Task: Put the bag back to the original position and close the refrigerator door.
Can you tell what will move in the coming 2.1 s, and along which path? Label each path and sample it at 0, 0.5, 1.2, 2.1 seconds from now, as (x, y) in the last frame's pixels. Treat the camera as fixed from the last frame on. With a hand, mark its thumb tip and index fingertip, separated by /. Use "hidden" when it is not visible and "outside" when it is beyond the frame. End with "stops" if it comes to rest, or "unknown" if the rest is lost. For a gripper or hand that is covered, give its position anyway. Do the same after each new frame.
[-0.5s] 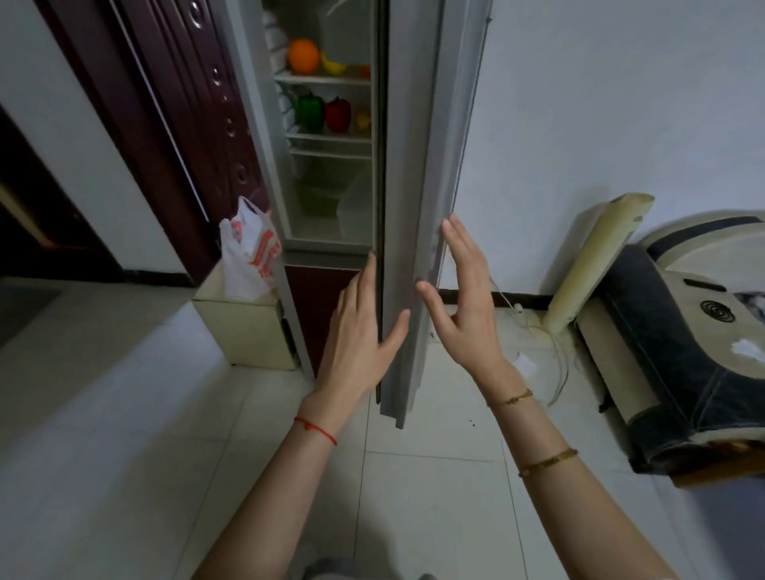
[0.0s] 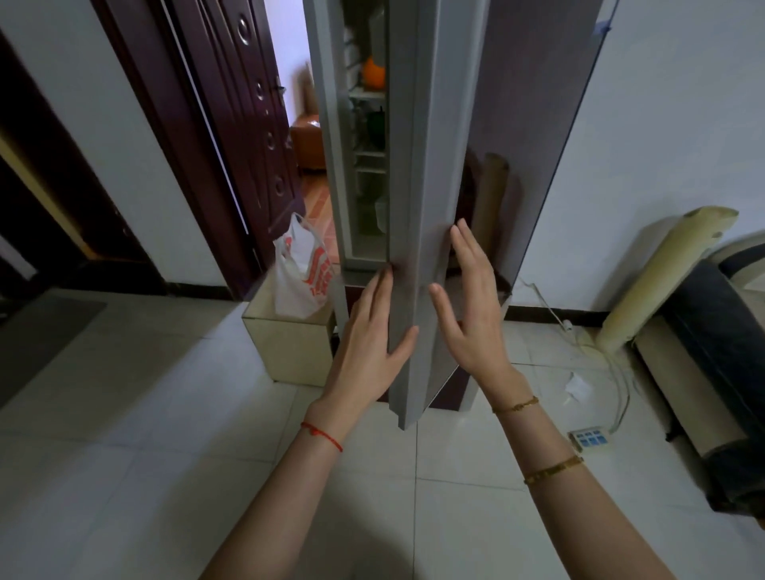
maroon refrigerator door: (490, 179) (425, 142) (405, 99) (384, 97)
left hand: (420, 322)/(388, 264) (337, 260)/(318, 219) (315, 200)/(294, 158) (310, 192)/(301, 150)
right hand: (432, 280)/(458, 230) (354, 228)/(366, 186) (325, 176)/(333, 141) (311, 162)/(330, 129)

